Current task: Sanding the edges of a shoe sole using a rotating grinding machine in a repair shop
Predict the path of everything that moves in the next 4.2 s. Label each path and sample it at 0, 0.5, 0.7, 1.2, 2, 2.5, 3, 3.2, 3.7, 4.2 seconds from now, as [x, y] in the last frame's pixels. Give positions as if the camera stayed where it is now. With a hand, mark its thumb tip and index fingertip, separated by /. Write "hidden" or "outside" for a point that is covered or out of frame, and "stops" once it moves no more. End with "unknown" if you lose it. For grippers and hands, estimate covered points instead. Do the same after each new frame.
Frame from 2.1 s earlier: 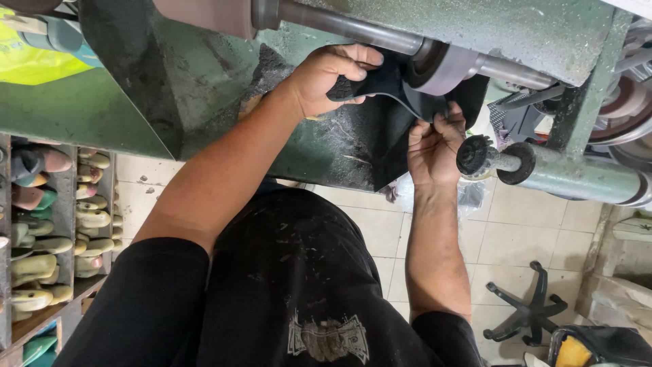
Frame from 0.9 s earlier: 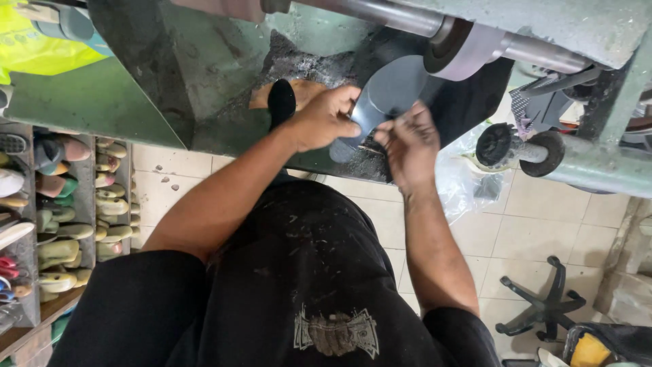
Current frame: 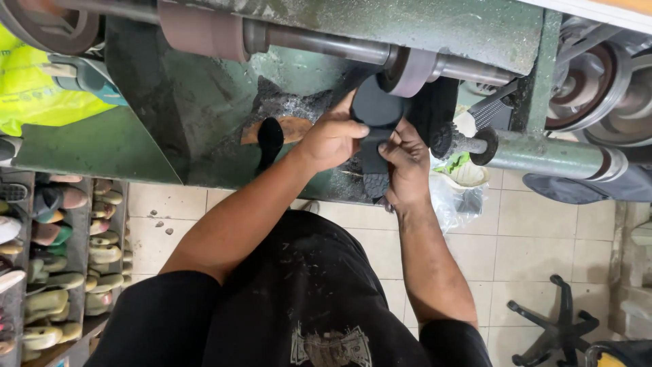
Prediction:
matte dark gray shoe sole: [378, 124] [378, 193] [400, 214] [583, 219] outside [626, 209] [571, 337] outside outside outside
left hand: [368, 133]/[375, 86] [369, 188]/[390, 150] [397, 207]/[415, 178] [515, 251]/[522, 217] [471, 223]/[470, 196] [471, 233]/[473, 207] [563, 345]/[592, 309] outside outside outside
right hand: [378, 143]/[386, 112] [366, 226]/[375, 199] [377, 247]/[386, 227] [567, 239]/[582, 220] [648, 208]/outside [619, 228]/[633, 202] [549, 359]/[567, 352] outside outside outside

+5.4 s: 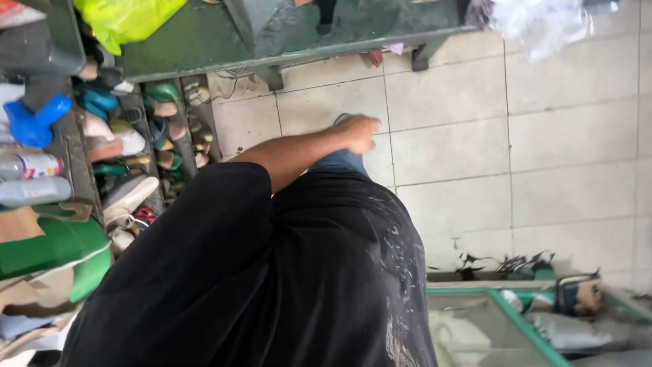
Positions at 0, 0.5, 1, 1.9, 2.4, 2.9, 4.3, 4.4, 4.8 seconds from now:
glossy black shoe sole: [326, 10] outside outside outside outside outside outside outside outside
left hand: [371, 145]/[380, 130] [226, 11]/[211, 10] [211, 30]/[209, 25] outside outside outside outside outside outside

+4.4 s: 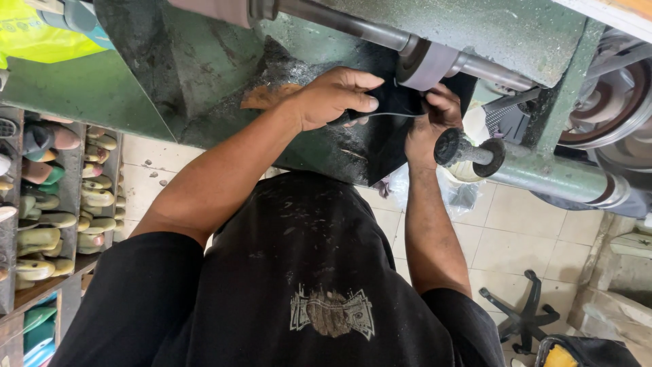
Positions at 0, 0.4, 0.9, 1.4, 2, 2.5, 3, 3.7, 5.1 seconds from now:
glossy black shoe sole: [392, 100] [392, 94] [383, 80] [373, 86] [383, 88] [384, 81] [379, 75] [386, 75] [380, 97]
left hand: [375, 104]/[384, 81] [379, 96]/[388, 72] [371, 77]/[383, 63] [358, 87]/[360, 70] [375, 95]/[378, 71] [374, 87]/[380, 63] [358, 74]/[366, 53] [370, 75]/[378, 54] [375, 114]/[364, 85]
right hand: [421, 100]/[430, 101] [419, 97]/[427, 98] [409, 90]/[415, 95] [406, 97]/[411, 103] [418, 95]/[426, 98] [417, 94]/[425, 98] [414, 97]/[418, 99] [420, 100]/[427, 100] [415, 96]/[422, 94]

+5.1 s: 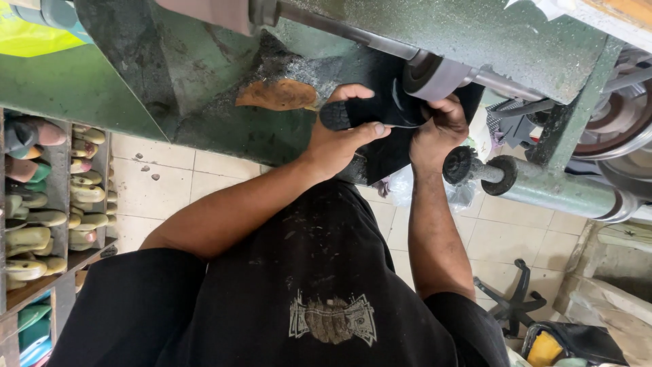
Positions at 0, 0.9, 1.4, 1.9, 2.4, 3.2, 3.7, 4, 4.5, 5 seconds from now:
glossy black shoe sole: [385, 107] [391, 97] [385, 79] [391, 80] [395, 81] [394, 82] [400, 81] [396, 79] [390, 85] [395, 82]
left hand: [381, 127]/[369, 95] [392, 110]/[384, 82] [366, 78]/[373, 54] [376, 82]/[371, 91] [382, 73]/[375, 80] [380, 83]/[375, 76] [386, 75]/[374, 75] [380, 55]/[379, 64] [374, 75]/[373, 73] [382, 76]/[369, 74]

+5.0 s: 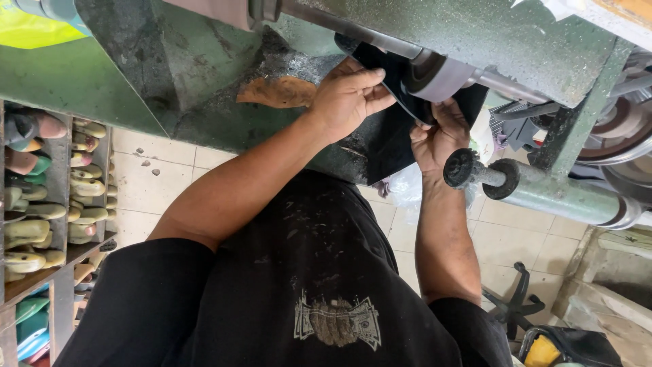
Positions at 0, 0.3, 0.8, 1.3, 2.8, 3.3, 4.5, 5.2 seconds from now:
left hand: [383, 75]/[370, 73] [387, 67]/[372, 67] [381, 45]/[393, 49] [384, 62]/[380, 65] [375, 59]/[376, 64] [389, 54]/[396, 56] [384, 54]/[388, 58] [399, 54]/[402, 59]
right hand: [434, 102]/[436, 91] [434, 103]/[438, 96] [429, 98]/[431, 88] [433, 107]/[442, 96] [428, 102]/[430, 95] [435, 110]/[443, 100] [429, 115]/[441, 101] [436, 122]/[446, 109]

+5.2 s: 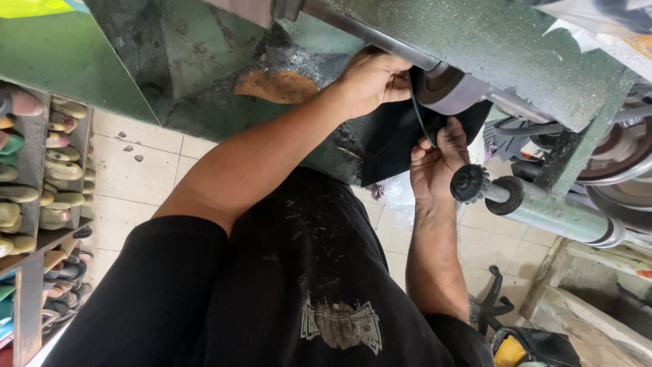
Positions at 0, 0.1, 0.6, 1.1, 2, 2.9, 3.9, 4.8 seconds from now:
glossy black shoe sole: [418, 94] [418, 92] [401, 86] [408, 86] [413, 86] [380, 121] [413, 127] [416, 130]
left hand: [413, 61]/[415, 67] [413, 62]/[414, 66] [386, 51]/[383, 55] [395, 67]/[378, 64] [399, 52]/[403, 56] [368, 142]/[373, 120] [399, 106]/[387, 66] [397, 113]/[388, 69]
right hand: [442, 132]/[452, 120] [443, 130]/[453, 117] [421, 121]/[429, 111] [437, 121]/[443, 107] [438, 114]/[446, 112] [373, 151]/[379, 129] [430, 140]/[423, 114] [430, 151]/[425, 123]

